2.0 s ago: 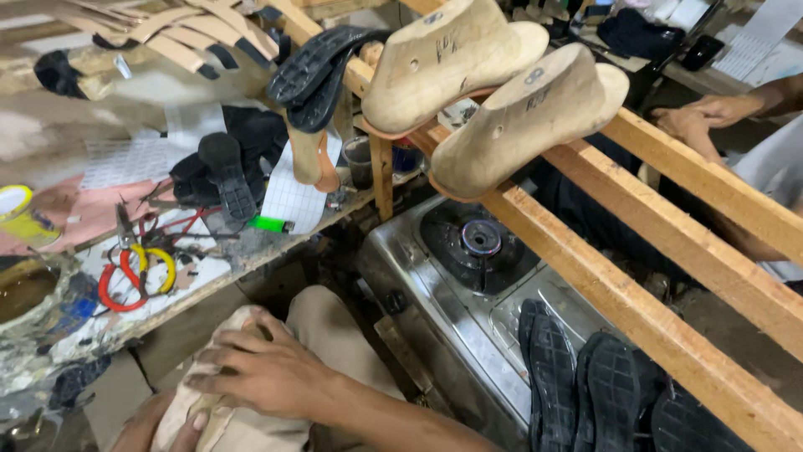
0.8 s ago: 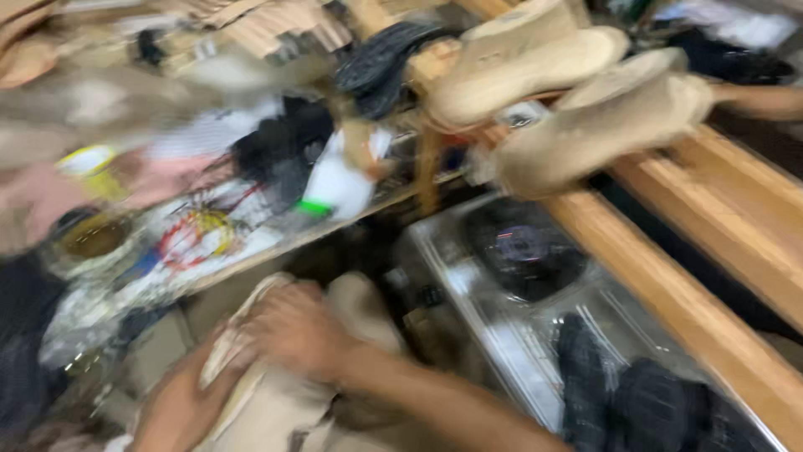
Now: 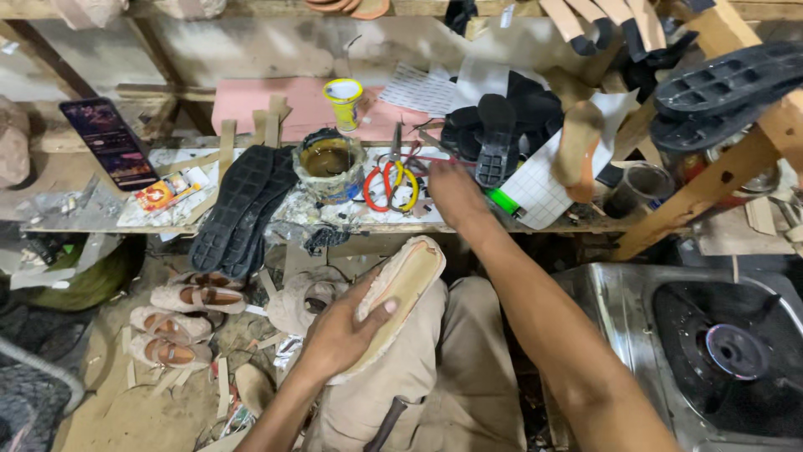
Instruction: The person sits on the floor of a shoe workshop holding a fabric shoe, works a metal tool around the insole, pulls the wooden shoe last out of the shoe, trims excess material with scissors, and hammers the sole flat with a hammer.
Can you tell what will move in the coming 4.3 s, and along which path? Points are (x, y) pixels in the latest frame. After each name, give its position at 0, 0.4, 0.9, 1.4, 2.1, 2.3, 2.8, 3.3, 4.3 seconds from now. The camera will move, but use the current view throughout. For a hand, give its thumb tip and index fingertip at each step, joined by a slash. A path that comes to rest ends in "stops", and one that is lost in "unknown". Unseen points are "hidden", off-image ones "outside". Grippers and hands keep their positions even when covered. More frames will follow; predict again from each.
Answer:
beige fabric shoe on a wooden last: (395, 299) (397, 292) (401, 281) (367, 309) (387, 290) (366, 305) (360, 322) (374, 316) (387, 314)
dark metal pincers: hidden (447, 250) (409, 294) (393, 295) (411, 277) (408, 282) (475, 445) outside outside
hammer with black-wrapped handle: (389, 424) (389, 424) (389, 424) (389, 424) (389, 424) (389, 424) (389, 424) outside (452, 383)
left hand: (390, 304)/(375, 270) (388, 299)/(374, 268) (392, 305)/(379, 264) (369, 288)/(370, 256) (383, 294)/(378, 247) (384, 270)/(386, 241) (383, 294)/(381, 250) (353, 314)/(363, 283) (372, 341)/(359, 283)
right hand: (433, 176)/(428, 161) (436, 264)/(441, 248) (430, 312)/(428, 298) (411, 313)/(408, 300) (438, 294)/(432, 287) (437, 297)/(425, 286) (474, 451)/(481, 441) outside/(386, 449) (422, 376)/(424, 346)

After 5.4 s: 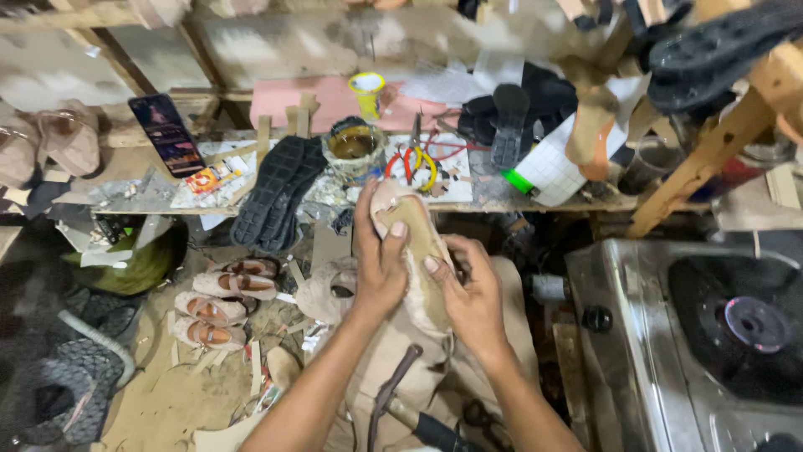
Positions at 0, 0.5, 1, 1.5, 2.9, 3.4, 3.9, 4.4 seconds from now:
beige fabric shoe on a wooden last: (414, 257) (391, 273) (404, 266) (425, 259) (428, 263) (410, 264) (426, 253) (413, 246)
dark metal pincers: (484, 422) (484, 422) (484, 422) (498, 409) (464, 178) (393, 239) (415, 277) (422, 271)
left hand: (393, 219)/(366, 181) (371, 262)/(351, 242) (381, 301)/(372, 271) (395, 296)/(393, 265) (403, 294)/(393, 261) (391, 281)/(392, 266) (393, 294)/(398, 258) (390, 279)/(383, 239)
right hand: (436, 267)/(443, 249) (408, 257)/(407, 252) (492, 377)/(501, 368) (525, 404)/(535, 409) (488, 210)/(487, 185) (418, 257)/(409, 234) (444, 306)/(445, 294) (454, 289)/(439, 271)

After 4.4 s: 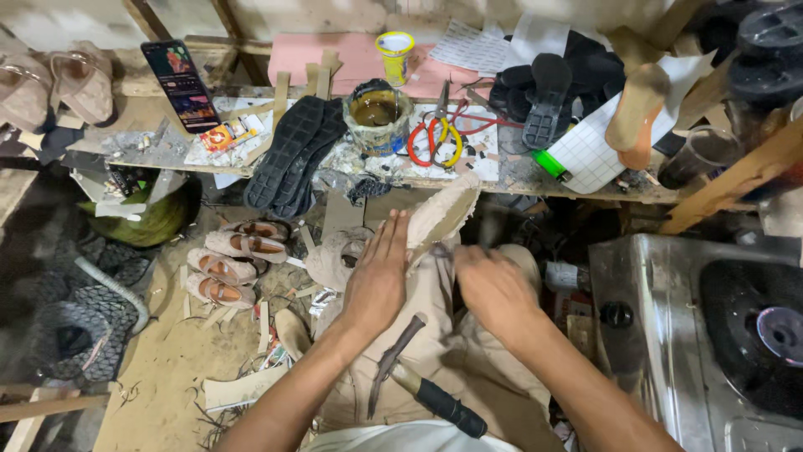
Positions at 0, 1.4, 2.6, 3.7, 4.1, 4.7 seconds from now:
beige fabric shoe on a wooden last: (433, 223) (430, 227) (425, 234) (435, 261) (454, 244) (519, 223)
dark metal pincers: (443, 252) (446, 237) (502, 386) (512, 420) stops
left hand: (406, 256)/(402, 214) (415, 232)/(412, 198) (423, 224)/(415, 204) (387, 205)/(414, 199) (433, 201)/(432, 194) (477, 192)/(509, 193)
right hand: (471, 271)/(457, 251) (442, 251)/(435, 240) (477, 390)/(479, 378) (471, 256)/(484, 230) (459, 320)/(489, 269) (489, 296)/(542, 249)

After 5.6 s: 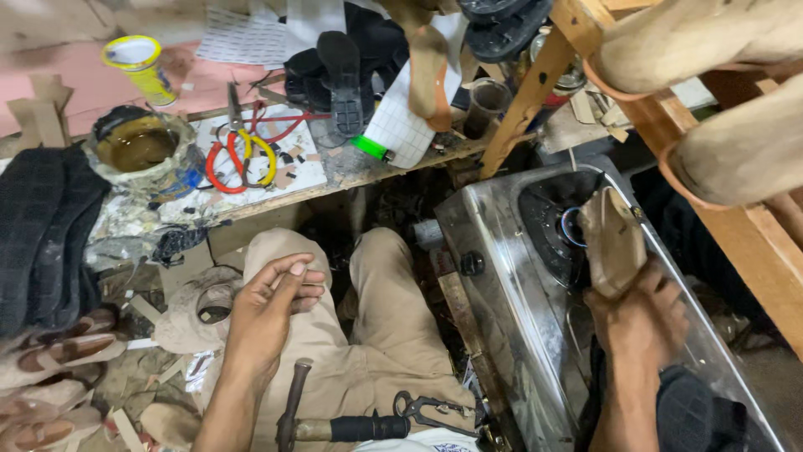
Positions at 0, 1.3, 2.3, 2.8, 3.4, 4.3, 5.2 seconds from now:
beige fabric shoe on a wooden last: (612, 241) (295, 405) (288, 414) (295, 409) (300, 389) (310, 398) (316, 411)
left hand: (298, 270)/(311, 261) (306, 341)/(302, 302) (282, 340)/(296, 315) (290, 329)/(291, 301) (254, 317)/(280, 294) (286, 329)/(295, 305) (303, 349)/(293, 314)
right hand: (585, 297)/(660, 262) (318, 313)/(302, 294) (310, 346)/(275, 310) (308, 333)/(304, 289) (289, 353)/(300, 293) (299, 336)/(302, 305) (334, 310)/(294, 307)

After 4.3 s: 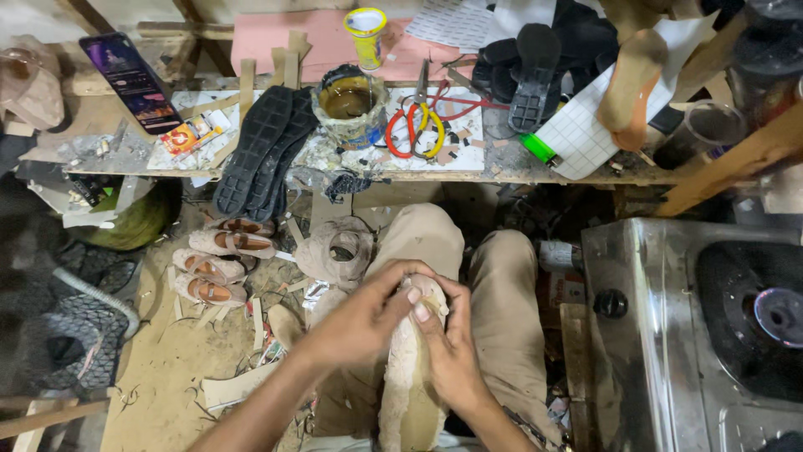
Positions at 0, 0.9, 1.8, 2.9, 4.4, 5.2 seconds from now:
beige fabric shoe on a wooden last: (414, 364) (416, 378) (427, 368) (506, 242) (455, 254) (455, 198)
left hand: (415, 295)/(427, 277) (423, 319)/(425, 284) (447, 309)/(459, 268) (508, 285)/(512, 189) (456, 298)/(464, 216) (465, 224)/(442, 154)
right hand: (422, 306)/(431, 279) (461, 296)/(424, 278) (466, 320)/(470, 282) (520, 307)/(550, 218) (469, 282)/(499, 214) (453, 125)/(446, 158)

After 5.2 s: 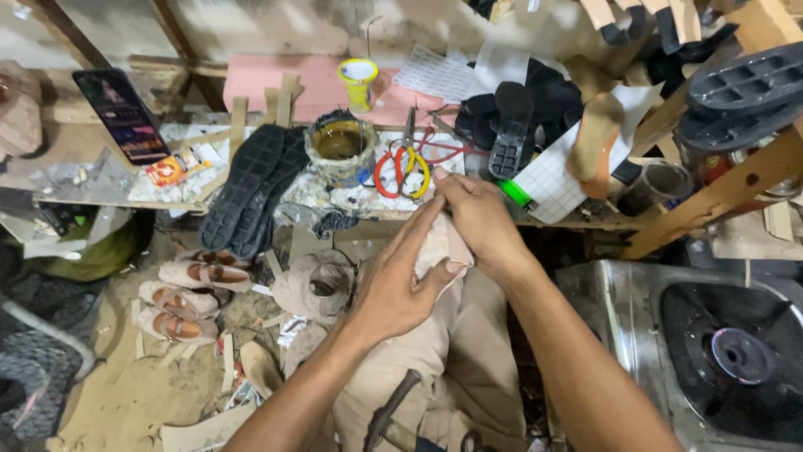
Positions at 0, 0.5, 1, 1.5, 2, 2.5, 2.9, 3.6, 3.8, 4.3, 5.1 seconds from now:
beige fabric shoe on a wooden last: (442, 241) (418, 248) (472, 283) (508, 300) (788, 405) (603, 346) (446, 282) (440, 293) stops
left hand: (452, 267)/(431, 200) (427, 271)/(407, 210) (424, 201)/(466, 194) (458, 241)/(509, 243) (460, 270)/(470, 259) (502, 333)/(502, 250) (437, 299)/(435, 244) (429, 277)/(429, 258) (419, 277)/(431, 262) (419, 291)/(426, 258) (424, 291)/(425, 255)
right hand: (440, 174)/(432, 203) (417, 175)/(416, 190) (469, 331)/(473, 306) (469, 369)/(560, 318) (699, 425)/outside (664, 434)/(657, 382) (445, 317)/(467, 261) (426, 319)/(449, 279) (426, 319)/(441, 278) (427, 319)/(452, 270) (435, 300)/(448, 262)

